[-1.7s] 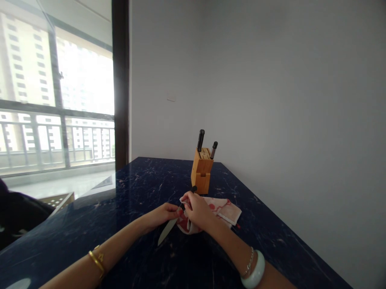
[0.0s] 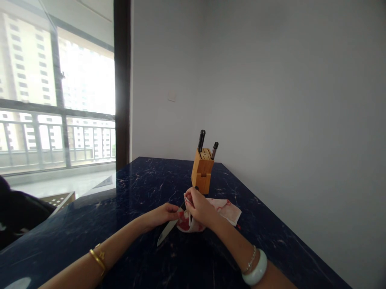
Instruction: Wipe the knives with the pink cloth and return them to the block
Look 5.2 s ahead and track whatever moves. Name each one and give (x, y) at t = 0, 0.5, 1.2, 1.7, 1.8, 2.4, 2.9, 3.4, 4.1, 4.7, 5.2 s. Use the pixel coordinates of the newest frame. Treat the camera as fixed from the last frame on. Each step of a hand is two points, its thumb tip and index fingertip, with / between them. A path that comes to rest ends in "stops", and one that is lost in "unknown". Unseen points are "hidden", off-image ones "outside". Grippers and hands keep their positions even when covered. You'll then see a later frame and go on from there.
black-handled knife: (177, 218) (177, 216) (177, 217) (177, 217) (176, 218) (177, 217) (177, 217) (176, 217) (177, 217) (178, 205) (175, 192)
pink patterned cloth: (211, 212) (212, 211) (207, 212) (208, 212) (211, 212) (212, 213) (212, 213) (210, 213) (210, 213) (208, 214) (203, 217)
left hand: (183, 213)/(185, 220) (184, 212)/(186, 220) (184, 213)/(184, 221) (184, 213)/(185, 221) (183, 213)/(185, 220) (184, 212)/(186, 219) (184, 213)/(186, 220) (185, 214)/(186, 221) (184, 214)/(186, 221) (183, 204)/(186, 210) (173, 195)/(178, 192)
right hand: (189, 203)/(184, 198) (192, 201)/(184, 194) (201, 192)/(196, 184) (196, 198)/(189, 188) (191, 202)/(185, 190) (188, 204)/(181, 198) (191, 202)/(183, 199) (194, 197)/(188, 193) (194, 200)/(188, 194) (197, 196)/(193, 190) (191, 189)/(188, 187)

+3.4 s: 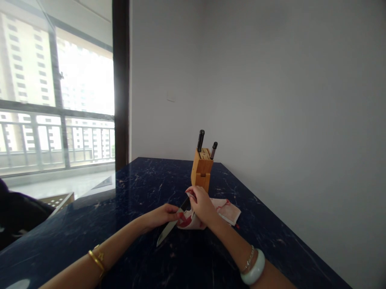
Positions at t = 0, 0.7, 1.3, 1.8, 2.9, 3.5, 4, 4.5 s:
black-handled knife: (176, 218) (176, 218) (177, 205) (174, 192) (155, 190) (170, 203) (174, 201) (172, 203)
pink patterned cloth: (209, 213) (209, 213) (208, 214) (202, 218) (208, 214) stops
left hand: (184, 214)/(185, 221) (183, 214)/(185, 221) (182, 204)/(185, 210) (172, 196)/(177, 192) (163, 184)/(163, 197) (181, 198)/(181, 207) (181, 202)/(180, 213) (177, 201)/(183, 215)
right hand: (193, 197)/(187, 193) (194, 200)/(187, 194) (196, 196)/(192, 190) (190, 189)/(188, 187) (179, 215)/(181, 215) (187, 195)/(187, 195) (185, 200)/(184, 196) (182, 204)/(179, 200)

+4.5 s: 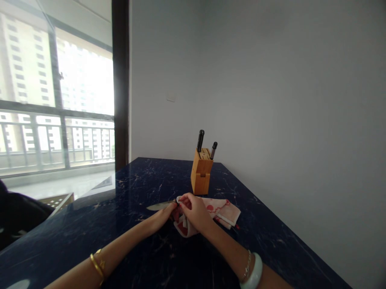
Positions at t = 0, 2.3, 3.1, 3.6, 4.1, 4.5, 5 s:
black-handled knife: (171, 203) (162, 193) (181, 188) (219, 140) (209, 145) (208, 151) (208, 151)
knife with silver and black handle: (212, 155) (212, 155) (212, 155) (212, 155) (212, 155) (213, 152) (221, 136)
pink patterned cloth: (209, 214) (205, 216) (199, 215) stops
left hand: (176, 201)/(182, 216) (169, 190)/(175, 197) (173, 206)/(172, 211) (176, 217)/(184, 215) stops
right hand: (182, 204)/(179, 200) (190, 200)/(190, 193) (187, 188)/(185, 185) (223, 135)/(223, 137) (209, 137)/(214, 137) (206, 150)/(211, 151) (223, 125)/(226, 129)

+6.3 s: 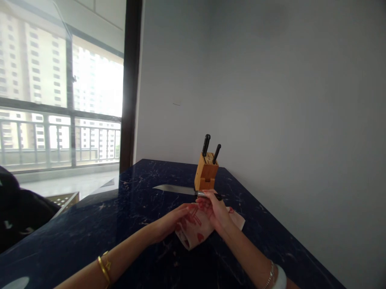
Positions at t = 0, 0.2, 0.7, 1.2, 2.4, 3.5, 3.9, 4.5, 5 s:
knife with silver and black handle: (192, 192) (180, 198) (167, 187) (173, 182) (188, 204) (193, 210) stops
pink patterned cloth: (205, 225) (205, 225) (212, 223) (211, 222) (209, 222) (216, 222) stops
left hand: (191, 209)/(198, 209) (186, 200)/(194, 205) (176, 190)/(177, 194) (171, 190)/(172, 196) (183, 200)/(181, 218) (186, 204)/(188, 228) (186, 203)/(188, 226) (187, 204)/(188, 228) (187, 204)/(188, 229)
right hand: (206, 192)/(204, 193) (196, 201)/(192, 199) (189, 222)/(189, 212) (191, 224)/(191, 220) (203, 202)/(204, 204) (195, 214)/(191, 213) (197, 215)/(190, 210) (197, 213)/(192, 210) (196, 215)/(192, 216)

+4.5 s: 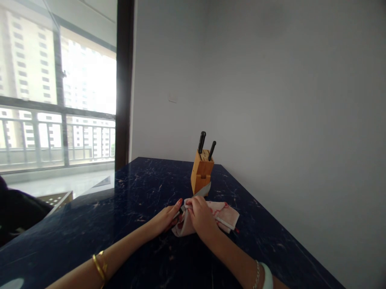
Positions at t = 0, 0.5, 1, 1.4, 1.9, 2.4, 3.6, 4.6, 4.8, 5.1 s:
right hand: (192, 209)/(187, 206) (190, 210)/(186, 211) (190, 212)/(185, 212) (192, 214)/(188, 213) (191, 217)/(188, 215) (193, 213)/(190, 211) stops

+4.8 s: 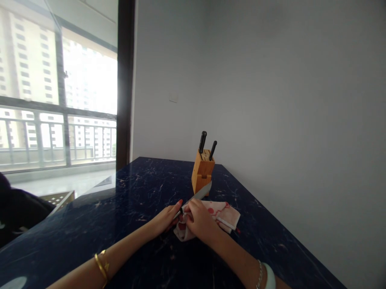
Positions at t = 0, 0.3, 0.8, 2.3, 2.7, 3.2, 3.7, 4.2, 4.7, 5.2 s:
right hand: (193, 215)/(187, 213) (194, 213)/(188, 211) (193, 214)/(189, 212) (191, 216)/(187, 215) (195, 211)/(191, 209) (194, 212)/(190, 209) (196, 210)/(192, 208) (197, 210)/(192, 207) (197, 205)/(194, 202) (198, 205)/(193, 201)

